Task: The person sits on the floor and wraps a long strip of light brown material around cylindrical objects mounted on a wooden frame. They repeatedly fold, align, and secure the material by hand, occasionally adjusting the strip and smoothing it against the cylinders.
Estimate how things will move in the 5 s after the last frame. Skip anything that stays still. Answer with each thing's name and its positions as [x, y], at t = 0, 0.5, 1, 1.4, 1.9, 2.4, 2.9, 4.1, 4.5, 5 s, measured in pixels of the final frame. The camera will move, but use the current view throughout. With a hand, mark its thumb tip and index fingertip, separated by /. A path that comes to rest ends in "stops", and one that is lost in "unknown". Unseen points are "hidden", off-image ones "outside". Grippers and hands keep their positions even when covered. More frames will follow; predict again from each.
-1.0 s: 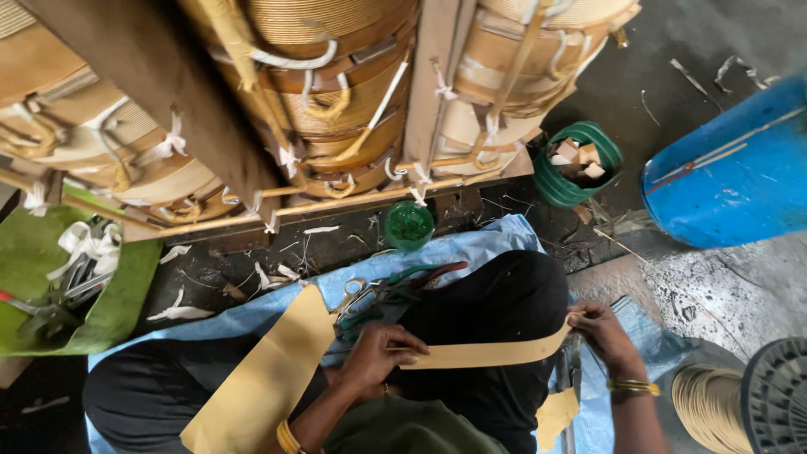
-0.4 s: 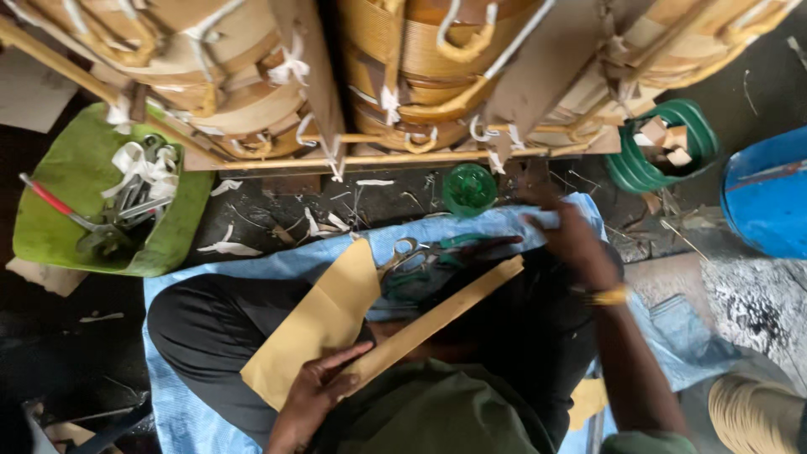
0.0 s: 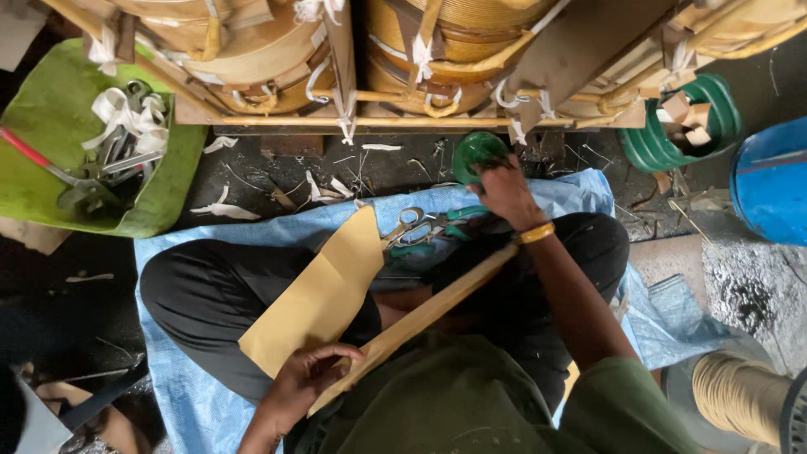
long light brown paper strip: [416, 322] [399, 278] [395, 249] [434, 240] [501, 213] [739, 177] [740, 137] outside outside outside
left hand: [350, 366]/[362, 351] [335, 309]/[361, 285] [396, 157]/[398, 125] [450, 143]/[463, 105] [537, 122]/[548, 81] outside outside outside outside outside
right hand: [466, 188]/[469, 169] [471, 184]/[468, 155] [503, 209]/[510, 147] [518, 161]/[487, 138] [603, 120]/[623, 76] outside outside outside outside outside

